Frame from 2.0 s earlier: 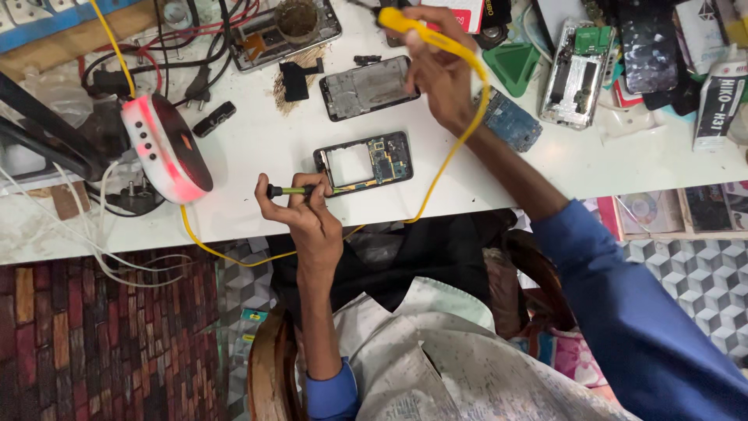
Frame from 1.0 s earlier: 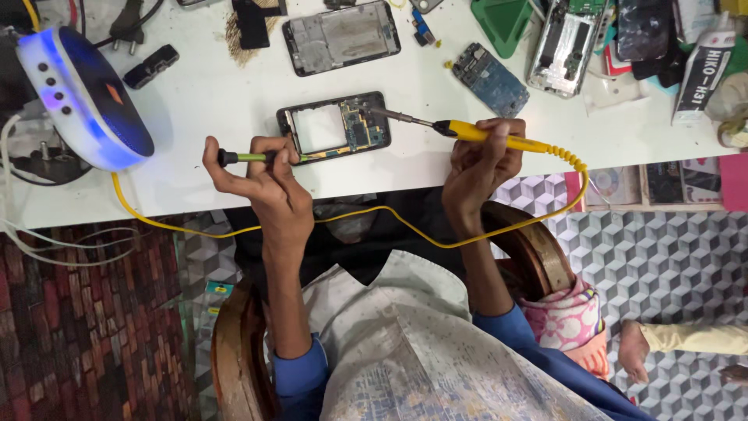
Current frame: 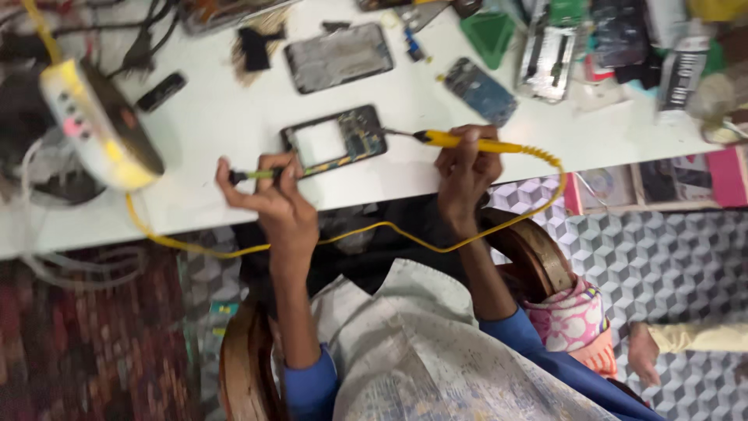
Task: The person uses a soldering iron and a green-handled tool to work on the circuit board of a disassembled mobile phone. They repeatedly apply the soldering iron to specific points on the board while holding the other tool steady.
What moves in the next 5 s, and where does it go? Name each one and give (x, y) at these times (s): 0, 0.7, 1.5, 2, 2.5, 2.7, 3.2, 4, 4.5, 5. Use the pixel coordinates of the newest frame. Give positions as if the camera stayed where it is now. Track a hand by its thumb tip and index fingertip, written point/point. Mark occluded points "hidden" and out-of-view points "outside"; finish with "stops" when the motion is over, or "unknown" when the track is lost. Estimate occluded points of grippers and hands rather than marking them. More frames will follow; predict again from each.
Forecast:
yellow soldering iron: (445, 139) (426, 119) (382, 84) (352, 67) (381, 77) (377, 77) (386, 85) (462, 103) (465, 106) (474, 125)
right hand: (476, 132)/(459, 137) (431, 105)/(427, 116) (352, 71)/(369, 91) (337, 96)/(349, 80) (357, 85)/(364, 90) (353, 90)/(355, 81) (360, 97)/(367, 89) (506, 85)/(479, 94) (511, 91)/(483, 100) (515, 112)/(490, 117)

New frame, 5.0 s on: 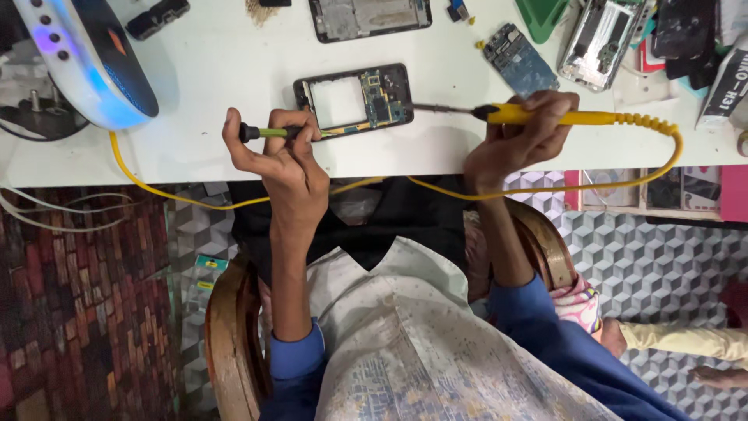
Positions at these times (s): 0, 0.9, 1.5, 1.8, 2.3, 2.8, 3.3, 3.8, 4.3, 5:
yellow soldering iron: (512, 113) (502, 113) (500, 117) (485, 117) (504, 106) (510, 116) (505, 109) (493, 99) (479, 94) (462, 93)
right hand: (563, 106)/(530, 108) (551, 98)/(518, 109) (550, 102)/(516, 109) (530, 95)/(501, 109) (564, 96)/(532, 100) (562, 106)/(542, 111) (562, 92)/(539, 103) (545, 81)/(526, 87) (525, 72)/(501, 80) (499, 50)/(476, 71)

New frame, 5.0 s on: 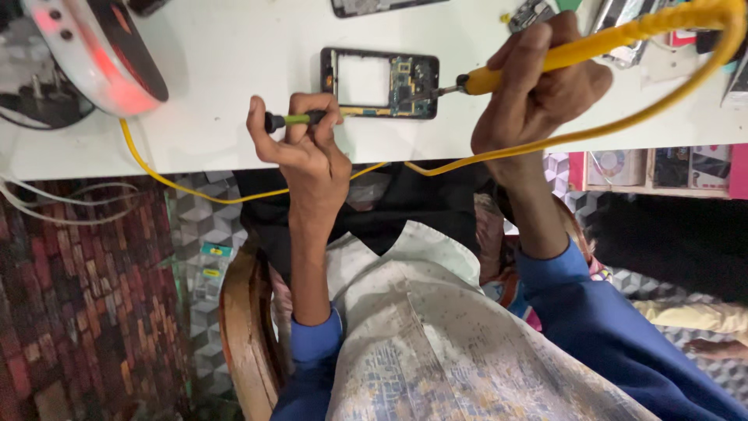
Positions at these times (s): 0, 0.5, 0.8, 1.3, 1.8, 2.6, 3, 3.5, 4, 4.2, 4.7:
yellow soldering iron: (493, 78) (510, 50) (514, 48) (532, 72) (550, 66) outside outside outside (566, 102) (561, 108) (548, 115)
left hand: (323, 115)/(263, 95) (323, 111)/(255, 93) (323, 115)/(259, 99) (323, 118)/(258, 94) (319, 111)/(254, 94) (324, 115)/(254, 88) (326, 117)/(261, 92) (326, 117)/(262, 94) (324, 118)/(258, 104) stops
right hand: (538, 31)/(508, 55) (496, 35)/(497, 45) (492, 45)/(500, 44) (516, 72)/(521, 65) (597, 41)/(577, 51) outside outside outside (625, 102)/(582, 96) (616, 103)/(571, 106) (603, 101)/(562, 114)

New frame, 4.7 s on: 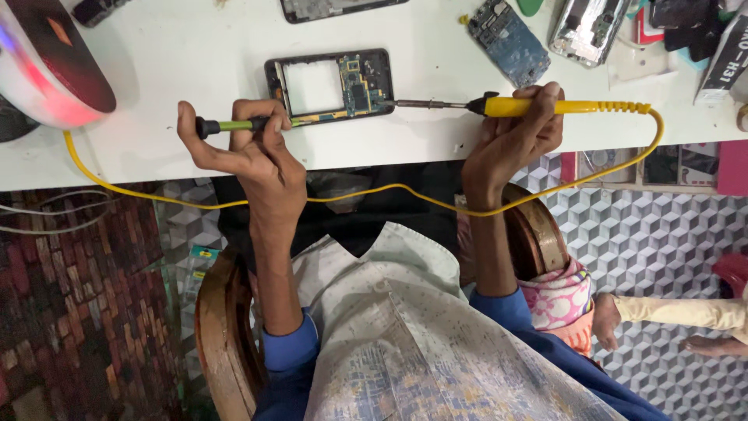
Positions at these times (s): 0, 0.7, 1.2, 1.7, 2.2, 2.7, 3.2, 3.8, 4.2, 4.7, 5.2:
yellow soldering iron: (506, 106) (513, 89) (508, 89) (497, 95) (491, 93) (489, 88) (481, 79) (529, 71) (524, 74) (522, 76) (507, 88)
green-handled screwdriver: (238, 124) (239, 123) (242, 121) (242, 119) (240, 118) (241, 118) (246, 119) (241, 126) (233, 120) (237, 120) (206, 67)
left hand: (270, 118)/(195, 110) (270, 117)/(198, 109) (269, 115)/(198, 106) (272, 114)/(200, 104) (270, 112)/(199, 100) (272, 111)/(200, 97) (276, 113)/(205, 96) (272, 122)/(192, 101) (264, 117)/(185, 90) (264, 121)/(185, 93) (229, 69)/(173, 38)
right hand: (558, 90)/(521, 105) (569, 80)/(526, 83) (560, 101)/(531, 84) (552, 96)/(520, 93) (541, 90)/(511, 89) (540, 79)/(511, 82) (529, 51)/(497, 77) (590, 62)/(542, 65) (586, 68)/(536, 71) (581, 68)/(535, 72) (570, 73)/(525, 81)

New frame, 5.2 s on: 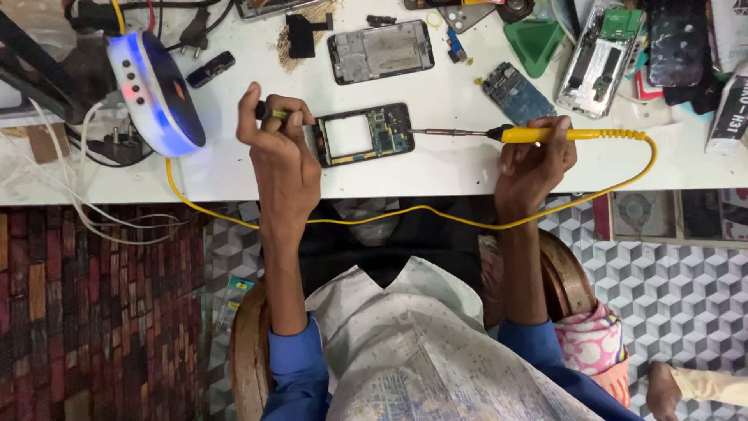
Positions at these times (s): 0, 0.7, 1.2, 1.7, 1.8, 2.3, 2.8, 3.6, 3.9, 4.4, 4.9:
green-handled screwdriver: (279, 115) (321, 110) (345, 107) (331, 116) (332, 115) (354, 120) (362, 124) (354, 121) stops
black phone frame with circuit board: (363, 133) (379, 143) (384, 148) stops
left hand: (295, 117)/(262, 95) (331, 113)/(309, 88) (352, 110)/(334, 81) (341, 119)/(319, 93) (342, 118)/(321, 93) (368, 125)/(349, 97) (372, 128)/(358, 101) (362, 121)/(350, 99) stops
right hand: (574, 123)/(536, 129) (572, 126)/(538, 131) (577, 125)/(540, 130) (574, 129)/(541, 134) (576, 128)/(539, 132) (580, 130)/(540, 133) (580, 138)/(542, 138) (572, 138)/(533, 138) (564, 134)/(527, 139) (574, 114)/(538, 126) (561, 117)/(528, 128)

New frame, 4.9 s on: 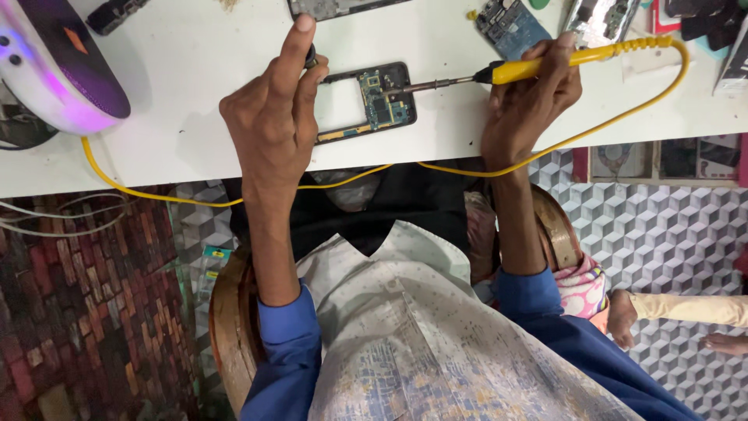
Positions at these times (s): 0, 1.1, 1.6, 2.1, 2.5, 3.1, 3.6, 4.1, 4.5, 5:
yellow soldering iron: (514, 71) (503, 81) (526, 74) outside outside outside outside (569, 92) (575, 46) (575, 74)
left hand: (321, 62)/(301, 28) (319, 64)/(303, 12) (321, 65)/(306, 14) (321, 70)/(305, 20) (321, 68)/(310, 18) (316, 72)/(299, 23) (314, 68)/(299, 15) (314, 67)/(300, 13) (317, 72)/(301, 18) (311, 76)/(303, 32)
right hand: (572, 47)/(529, 64) (561, 41)/(512, 73) (580, 49)/(554, 56) outside outside outside outside (615, 93)/(586, 85) (593, 67)/(585, 43) (601, 102)/(590, 71)

